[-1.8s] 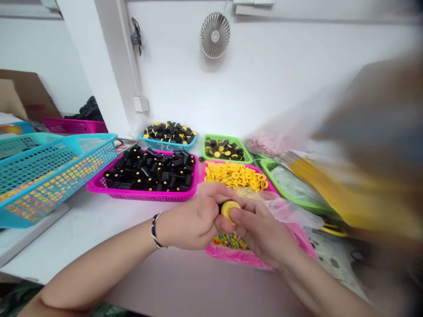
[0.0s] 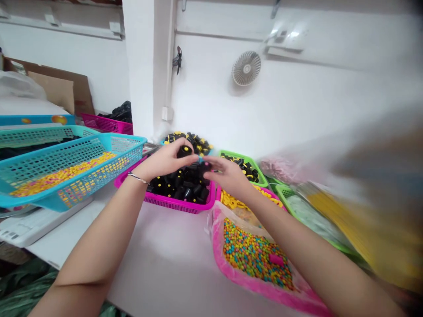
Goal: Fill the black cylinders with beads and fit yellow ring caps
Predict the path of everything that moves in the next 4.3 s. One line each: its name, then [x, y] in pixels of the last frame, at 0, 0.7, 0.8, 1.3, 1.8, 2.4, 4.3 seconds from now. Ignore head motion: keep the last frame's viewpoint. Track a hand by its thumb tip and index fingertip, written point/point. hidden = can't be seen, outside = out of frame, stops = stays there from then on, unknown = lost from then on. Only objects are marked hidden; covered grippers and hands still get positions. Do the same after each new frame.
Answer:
black cylinder with pink dot: [187, 151] [201, 154] [199, 152] [190, 150] [251, 249] [267, 259] [253, 234]
black cylinder with yellow dot: [180, 152] [188, 154] [186, 152] [178, 149] [235, 236] [245, 246] [240, 232]
pair of black cylinders with yellow dots: hidden hidden hidden [204, 172] [272, 227] [265, 228] [245, 214]
left hand: [197, 157]/[194, 153] [208, 165]/[206, 149] [207, 164]/[205, 147] [198, 160]/[198, 144] [248, 266]/[260, 252] [271, 284]/[275, 269] [257, 245]/[260, 235]
right hand: [203, 175]/[199, 158] [186, 190]/[185, 184] [183, 192]/[181, 186] [206, 184]/[195, 165] [264, 222]/[257, 222] [259, 228]/[249, 214] [269, 262]/[257, 260]

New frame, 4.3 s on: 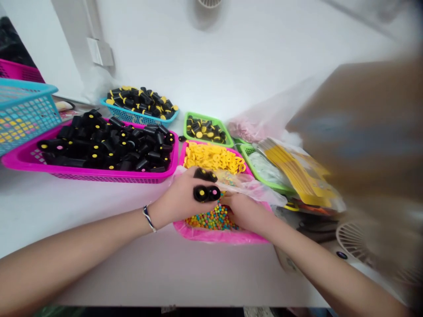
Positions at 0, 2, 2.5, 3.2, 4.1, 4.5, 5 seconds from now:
small pink scoop: hidden hidden [229, 205] [212, 181] [239, 207] stops
yellow ring cap: hidden hidden hidden hidden hidden [237, 161] [221, 186]
right hand: [229, 212]/[218, 213] [233, 218]/[226, 222] [221, 211]/[217, 206] [224, 179]/[206, 178] [232, 166]/[228, 164] [236, 163]/[233, 167] [225, 181]/[222, 178]

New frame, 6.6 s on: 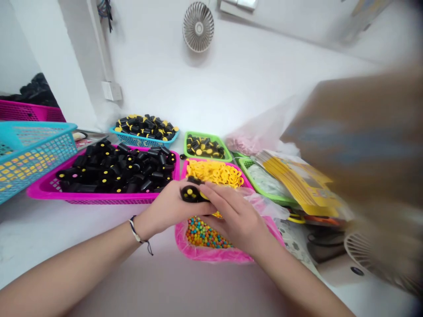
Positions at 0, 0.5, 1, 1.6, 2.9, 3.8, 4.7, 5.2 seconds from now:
black cylinder with pink dot: [204, 195] [203, 209] [209, 208] [211, 205] hidden hidden hidden hidden
black cylinder with yellow dot: [190, 193] [186, 198] [190, 205] [194, 205] [199, 211] [194, 202] [191, 201] [207, 221]
pair of black cylinders with yellow dots: [194, 180] [198, 185] [200, 184] [199, 179] [203, 193] [197, 182] [194, 186] [205, 194]
yellow ring cap: [204, 195] [203, 195] [210, 206] [212, 205] hidden hidden hidden hidden
yellow ring cap: hidden hidden hidden hidden hidden [196, 200] [190, 198] [202, 216]
left hand: [216, 207]/[204, 207] [213, 208]/[208, 212] [219, 223]/[213, 209] [217, 218]/[221, 194] [216, 218]/[218, 206] [210, 205]/[214, 196] [199, 207]/[207, 210] [226, 249]/[223, 233]
right hand: [204, 216]/[201, 190] [210, 218]/[209, 194] [222, 207]/[220, 201] [214, 207]/[211, 197] [221, 193]/[218, 194] [210, 196]/[201, 197] [201, 217]/[187, 200] [220, 232]/[198, 216]

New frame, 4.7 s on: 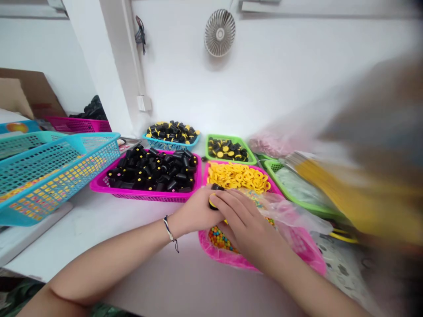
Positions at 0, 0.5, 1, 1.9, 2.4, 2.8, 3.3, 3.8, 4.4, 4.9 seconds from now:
black cylinder with yellow dot: [215, 203] [232, 224] [229, 216] [227, 213] [226, 209] [225, 210] [230, 217] [229, 211] [230, 214] [226, 221]
pair of black cylinders with yellow dots: [217, 188] [230, 196] [228, 195] [223, 193] [218, 187] [219, 189] [226, 195] [226, 190] [223, 194] [220, 198]
yellow ring cap: [213, 200] [227, 218] [229, 210] [225, 208] [226, 195] [224, 205] [228, 211] [228, 206] [230, 208] [232, 220]
left hand: [223, 209]/[231, 214] [253, 255]/[249, 239] [251, 233]/[234, 236] [242, 223]/[242, 225] [237, 214]/[234, 219] [236, 223]/[223, 224] [242, 234]/[229, 235] [239, 218]/[234, 222] [246, 224]/[233, 231] [239, 232]/[228, 228]
right hand: [225, 220]/[211, 202] [246, 237]/[224, 218] [244, 230]/[231, 212] [241, 223]/[228, 206] [242, 211]/[230, 189] [237, 219]/[223, 207] [242, 230]/[227, 214] [242, 215]/[236, 189] [241, 224]/[227, 205] [244, 227]/[222, 221]

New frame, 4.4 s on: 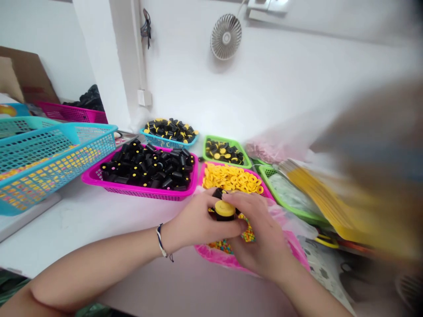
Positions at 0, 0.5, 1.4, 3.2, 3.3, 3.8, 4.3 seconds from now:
pair of black cylinders with yellow dots: [219, 195] [215, 198] [221, 198] [226, 218] [227, 219] [228, 223] [229, 228]
small pink scoop: [258, 233] [258, 233] [258, 233] hidden hidden [242, 216] [247, 207]
yellow ring cap: [225, 209] [225, 220] hidden hidden hidden hidden hidden
left hand: [240, 225]/[226, 231] [231, 232]/[221, 228] [228, 211]/[205, 214] [239, 228]/[239, 214] [240, 229]/[240, 217] [241, 237]/[240, 225] [241, 244]/[240, 229]
right hand: [235, 225]/[223, 205] [237, 228]/[216, 220] [242, 142]/[238, 136] [251, 222]/[249, 218] [252, 224]/[250, 219] [243, 223]/[239, 218] [254, 215]/[247, 210]

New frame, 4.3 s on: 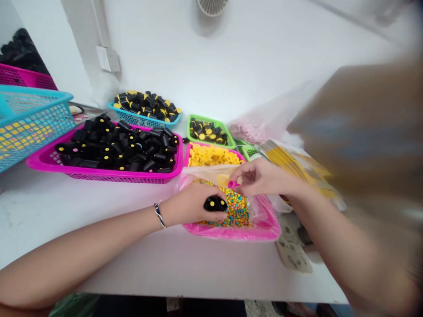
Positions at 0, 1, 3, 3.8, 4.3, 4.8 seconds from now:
pair of black cylinders with yellow dots: [215, 204] [212, 195] [213, 190] stops
small pink scoop: [233, 184] hidden [234, 213] [232, 205] [223, 186] [217, 181]
left hand: [227, 217]/[226, 204] [223, 206]/[225, 194] [224, 203]/[224, 186] [227, 203]/[223, 190] [227, 205]/[222, 194] [227, 201]/[220, 194]
right hand: [239, 191]/[233, 187] [236, 209]/[225, 212] [235, 217]/[228, 220] [232, 207]/[229, 202] [225, 187]/[216, 185] [227, 178]/[209, 182]

